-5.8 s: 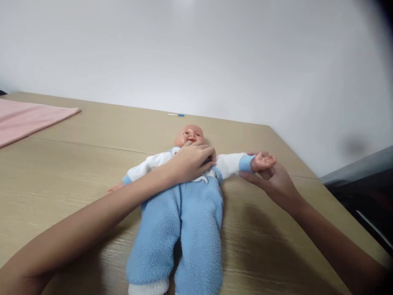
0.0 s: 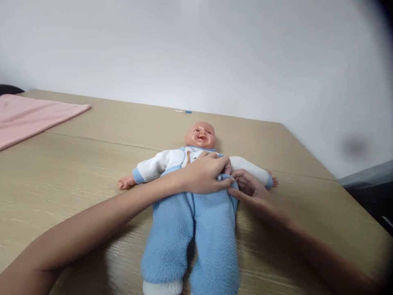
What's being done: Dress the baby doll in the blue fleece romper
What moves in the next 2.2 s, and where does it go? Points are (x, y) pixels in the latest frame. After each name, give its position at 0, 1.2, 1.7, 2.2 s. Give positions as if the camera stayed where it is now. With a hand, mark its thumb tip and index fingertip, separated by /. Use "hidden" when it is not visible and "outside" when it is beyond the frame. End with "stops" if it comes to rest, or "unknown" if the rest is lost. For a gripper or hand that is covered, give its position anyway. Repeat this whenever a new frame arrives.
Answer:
baby doll in a white top: (198, 161) (197, 164) (193, 164) (192, 156)
blue fleece romper: (194, 205) (192, 209) (190, 209) (182, 206)
left hand: (233, 180)/(227, 176) (239, 175)/(238, 163) (229, 160)/(233, 149) (199, 125)/(204, 130)
right hand: (227, 187)/(229, 180) (260, 194)/(290, 171) (250, 189)/(251, 183) (220, 190)/(213, 175)

